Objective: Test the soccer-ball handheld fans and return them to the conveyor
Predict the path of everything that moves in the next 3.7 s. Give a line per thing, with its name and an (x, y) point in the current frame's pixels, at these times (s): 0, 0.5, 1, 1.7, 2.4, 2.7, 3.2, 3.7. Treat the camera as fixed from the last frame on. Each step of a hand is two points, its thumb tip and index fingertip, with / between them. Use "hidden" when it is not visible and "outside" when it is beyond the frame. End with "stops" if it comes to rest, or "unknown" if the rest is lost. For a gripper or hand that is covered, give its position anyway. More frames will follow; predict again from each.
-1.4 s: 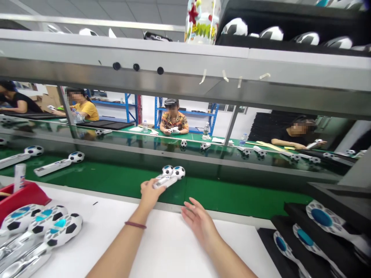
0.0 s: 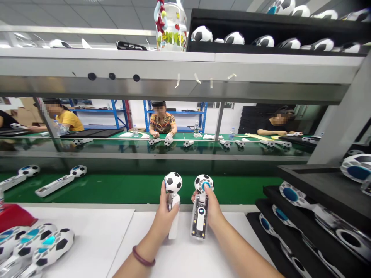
soccer-ball handheld fan: (201, 205) (195, 200) (194, 202) (189, 204) stops
left hand: (179, 200)/(161, 183) (180, 209)/(163, 186) (176, 202)/(171, 199) (179, 204)/(173, 197) (177, 204)/(173, 197) (179, 208)/(173, 196) stops
right hand: (204, 183)/(199, 188) (193, 195)/(198, 184) (191, 202)/(191, 198) (186, 213)/(187, 195) (187, 213)/(187, 195) (187, 217)/(187, 195) stops

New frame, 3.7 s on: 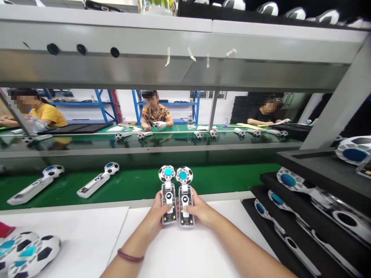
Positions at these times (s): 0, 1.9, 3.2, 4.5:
soccer-ball handheld fan: (168, 195) hidden (202, 165) (202, 165)
soccer-ball handheld fan: (185, 197) (228, 151) (217, 156) (217, 156)
soccer-ball handheld fan: (99, 180) (99, 180) (177, 143) (209, 156)
right hand: (183, 208)/(183, 187) (220, 148)/(219, 149) (199, 161)/(201, 131) (214, 156)/(213, 120)

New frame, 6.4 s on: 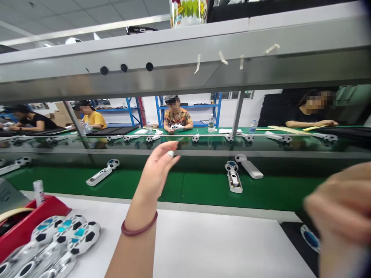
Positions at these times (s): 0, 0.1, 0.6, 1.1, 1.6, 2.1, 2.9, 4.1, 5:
soccer-ball handheld fan: (157, 178) (157, 178) (157, 178) (173, 177) (228, 157) (243, 169) (243, 169) (243, 169) hidden
left hand: (174, 155)/(178, 147) (158, 156)/(160, 151) (161, 176)/(159, 174) (182, 182)/(179, 182) (215, 171)/(208, 160) (235, 184)/(228, 160) (238, 190)/(226, 157) (230, 197)/(225, 162) (142, 147)/(147, 147)

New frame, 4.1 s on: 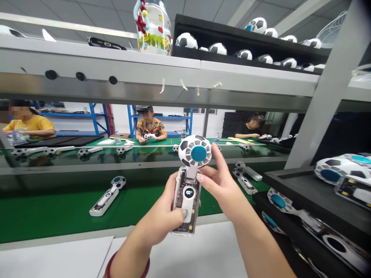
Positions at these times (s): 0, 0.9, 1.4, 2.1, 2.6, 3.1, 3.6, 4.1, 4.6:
soccer-ball handheld fan: (190, 185) hidden hidden (181, 195) hidden hidden hidden hidden hidden
soccer-ball handheld fan: (108, 196) (108, 196) (108, 196) (143, 192) (182, 182) (187, 182) (188, 183) (185, 184) (185, 186)
left hand: (190, 211)/(188, 176) (100, 166)/(107, 165) (122, 178)/(125, 179) (149, 192)/(147, 199) (184, 199)/(181, 179) (188, 195)/(187, 176) (188, 196)/(186, 174) (185, 198)/(184, 172) (186, 210)/(181, 172)

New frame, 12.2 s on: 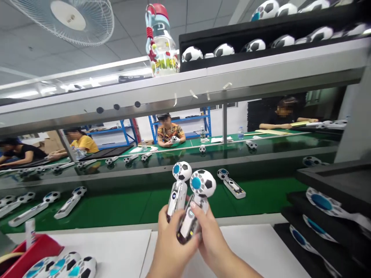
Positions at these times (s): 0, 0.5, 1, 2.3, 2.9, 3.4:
soccer-ball handheld fan: (196, 205) (212, 216) (213, 218) (206, 218) stops
soccer-ball handheld fan: (179, 191) (191, 228) (181, 222) (186, 219) stops
left hand: (194, 232)/(187, 212) (192, 212)/(187, 208) (178, 212)/(175, 208) (193, 226)/(185, 211) (192, 227)/(186, 213) (194, 231)/(186, 215)
right hand: (191, 203)/(190, 191) (207, 202)/(206, 200) (216, 207)/(208, 208) (203, 226)/(202, 211) (203, 229)/(201, 211) (204, 235)/(201, 211)

